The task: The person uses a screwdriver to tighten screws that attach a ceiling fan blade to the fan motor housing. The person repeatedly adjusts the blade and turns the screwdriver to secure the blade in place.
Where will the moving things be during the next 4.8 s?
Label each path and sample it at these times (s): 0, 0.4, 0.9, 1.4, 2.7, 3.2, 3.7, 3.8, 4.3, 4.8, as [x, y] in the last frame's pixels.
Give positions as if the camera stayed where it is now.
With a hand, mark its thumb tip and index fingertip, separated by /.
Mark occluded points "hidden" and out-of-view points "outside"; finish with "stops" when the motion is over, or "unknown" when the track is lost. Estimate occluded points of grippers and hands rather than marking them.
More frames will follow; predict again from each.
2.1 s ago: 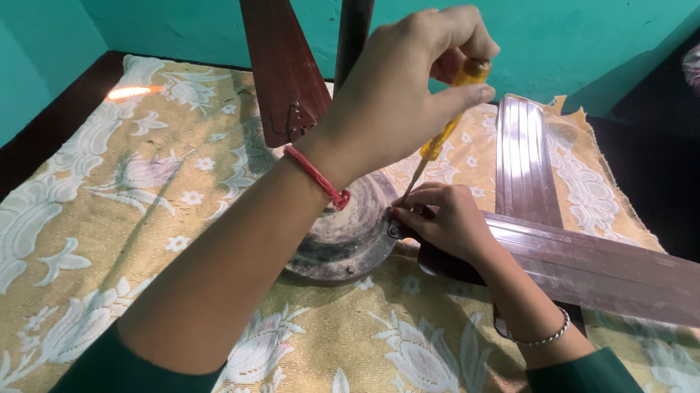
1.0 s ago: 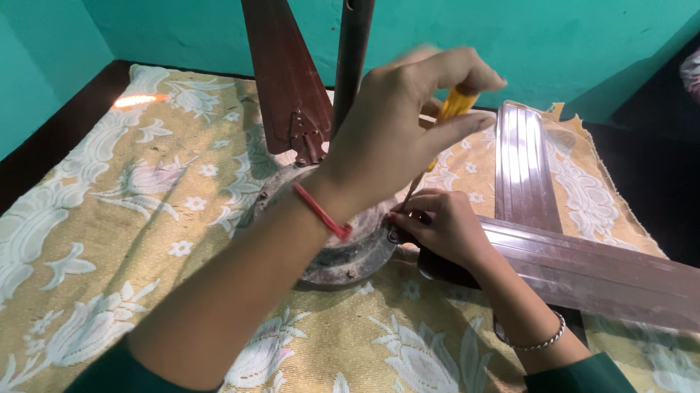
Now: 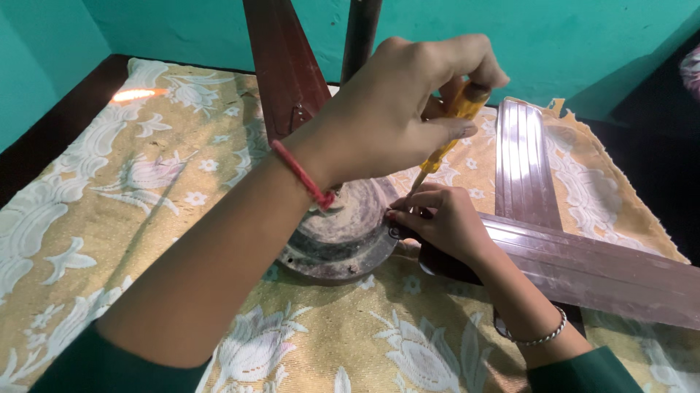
yellow-handled screwdriver: [440, 150] [446, 138] [420, 142] [398, 120] [365, 138] [342, 152] [300, 246] [294, 242] [288, 253] [287, 262]
brown fan blade: [569, 269] [563, 263] [556, 260] [554, 254] [553, 243] [545, 235] [550, 229] [545, 224] [535, 205] [523, 216]
left hand: [470, 125]/[487, 90] [486, 127]/[490, 97] [439, 117]/[452, 70] [418, 112]/[435, 69] [373, 131]/[365, 95] [397, 142]/[393, 112] [400, 250]/[381, 224] [399, 255]/[376, 224] [385, 242]/[384, 217] [394, 247]/[391, 222]
right hand: [394, 218]/[395, 207] [401, 221]/[399, 213] [404, 218]/[393, 207] [397, 214]/[391, 199] [399, 213]/[394, 203] [433, 203]/[426, 184] [451, 205]/[441, 194] [451, 208]/[439, 196] [459, 233]/[447, 210] [456, 283]/[443, 207]

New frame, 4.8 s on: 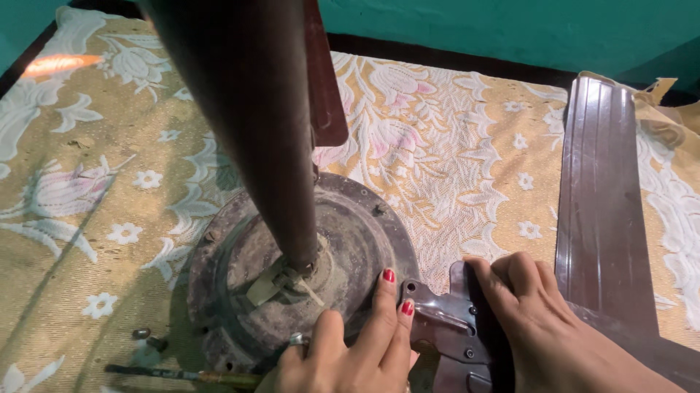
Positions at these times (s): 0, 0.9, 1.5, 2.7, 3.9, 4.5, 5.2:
yellow-handled screwdriver: [235, 380] [251, 362] [244, 371] [241, 371] [243, 358] hidden [434, 359]
brown fan blade: [629, 355] [631, 366] [634, 363] outside outside outside outside
left hand: [401, 348]/[400, 310] [392, 334]/[385, 300] [387, 325]/[382, 318] [374, 345]/[379, 315] [370, 358]/[368, 330] unknown
right hand: [487, 381]/[478, 261] [487, 392]/[478, 259] [485, 361]/[477, 260] [464, 293]/[440, 264] [410, 309]/[408, 278] [410, 305]/[411, 269] [414, 309]/[417, 262]

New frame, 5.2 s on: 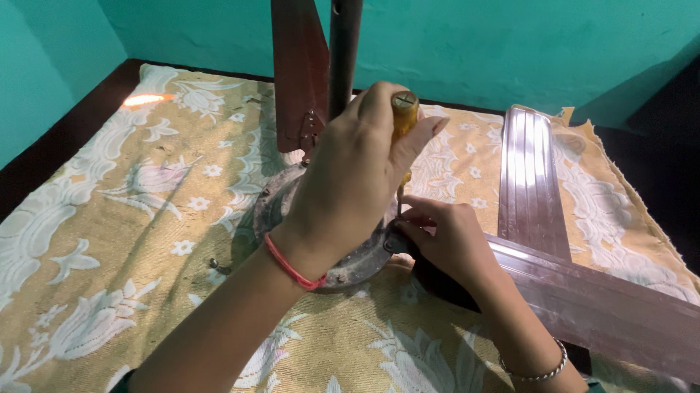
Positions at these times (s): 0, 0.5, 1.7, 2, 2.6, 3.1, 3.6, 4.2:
yellow-handled screwdriver: [402, 158] [404, 159] [403, 149] [414, 138] [427, 146] [426, 139] [469, 101] [480, 108]
left hand: [440, 129]/[407, 121] [440, 121]/[403, 111] [447, 101]/[399, 102] [462, 102]/[421, 80] [475, 105]/[459, 73] [465, 81]/[444, 44] [506, 110]/[483, 64] [487, 110]/[491, 76]
right hand: [401, 226]/[402, 199] [401, 227]/[400, 208] [402, 227]/[401, 213] [401, 226]/[400, 213] [400, 227]/[399, 214] stops

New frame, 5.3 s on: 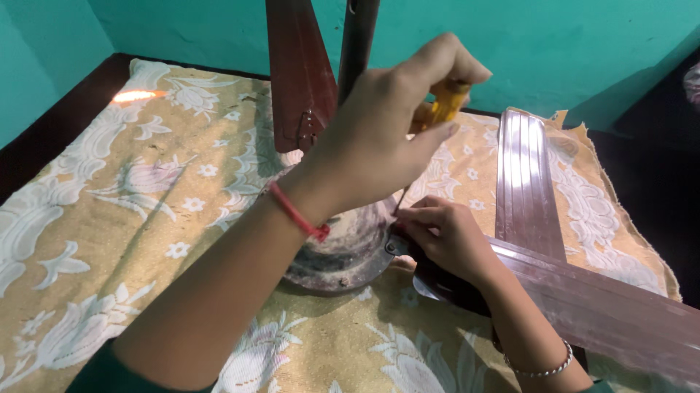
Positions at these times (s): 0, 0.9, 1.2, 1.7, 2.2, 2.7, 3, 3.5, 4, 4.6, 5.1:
yellow-handled screwdriver: [433, 133] [398, 132] [397, 131] [414, 136] [433, 137] [449, 136] [463, 123] [450, 138] [472, 126] [466, 137] [468, 165]
brown fan blade: [567, 303] [563, 300] [558, 300] [555, 294] [559, 297] [565, 297] [569, 299] stops
left hand: [465, 121]/[474, 85] [420, 131]/[418, 97] [422, 134]/[418, 99] [440, 139]/[441, 102] [455, 141]/[467, 105] [471, 125]/[484, 105] [511, 125]/[507, 87] [494, 105]/[489, 79] [520, 120]/[514, 94] [505, 130]/[512, 96] [525, 143]/[541, 112]

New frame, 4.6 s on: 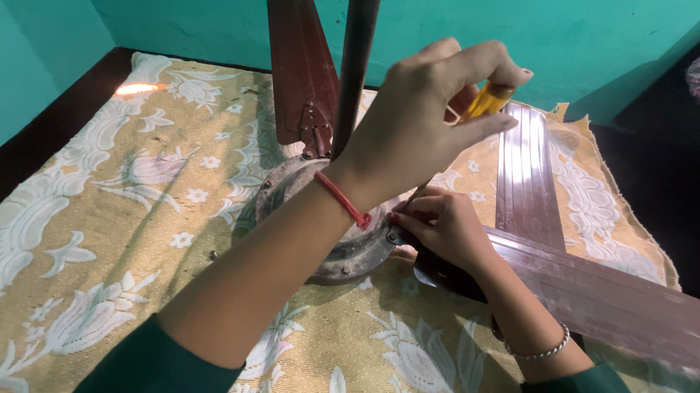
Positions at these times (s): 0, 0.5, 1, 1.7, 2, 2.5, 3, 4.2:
yellow-handled screwdriver: [465, 126] [467, 154] [456, 158] [474, 139] [457, 136] [447, 158] [358, 91] [85, 169]
brown fan blade: [569, 291] [568, 290] [568, 291] [566, 291] [564, 291] [566, 289] [553, 280] [408, 258]
small metal screw: [395, 213] [391, 211] [393, 212] [392, 214] [393, 214] hidden hidden [376, 214]
left hand: [504, 118]/[511, 83] [524, 130]/[541, 99] [506, 129]/[521, 101] [517, 131]/[544, 98] [492, 142]/[508, 113] [474, 139]/[504, 97] [371, 98]/[378, 50] [78, 104]/[71, 64]
right hand: [399, 220]/[403, 215] [394, 214]/[401, 207] [396, 218]/[399, 211] [397, 220]/[398, 214] [395, 219]/[397, 213] [396, 216]/[394, 209] [400, 227]/[390, 213] [231, 268]/[212, 253]

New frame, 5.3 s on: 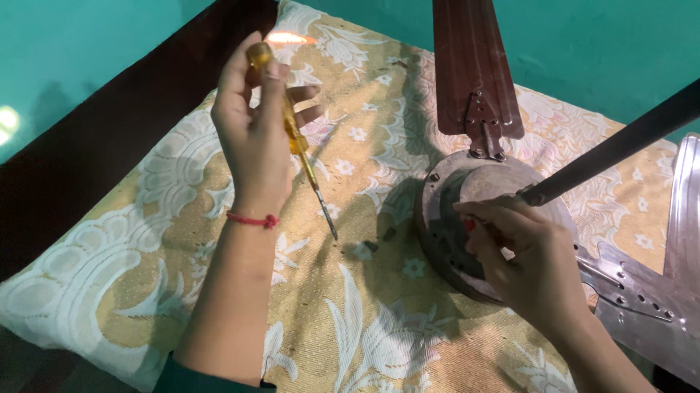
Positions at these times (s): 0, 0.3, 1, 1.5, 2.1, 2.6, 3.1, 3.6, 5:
yellow-handled screwdriver: [296, 140] [294, 163] [323, 200] [319, 202] [340, 179] [312, 153] [306, 151] [307, 154] [303, 198]
small metal screw: hidden hidden [389, 291] [389, 291] [389, 291] hidden hidden hidden [367, 228]
left hand: [273, 66]/[270, 40] [285, 84]/[293, 82] [343, 131]/[342, 120] [343, 137]/[341, 122] [359, 152]/[354, 128] [323, 156]/[319, 139] [320, 157]/[314, 139] [320, 159]/[314, 143] [332, 144]/[326, 147]
right hand: [473, 232]/[462, 210] [419, 301]/[398, 273] [568, 315]/[578, 313] [528, 303]/[532, 283] [429, 296]/[416, 258] [356, 257]/[366, 216] [389, 277]/[378, 241] [410, 309]/[387, 261] [379, 238]/[378, 227]

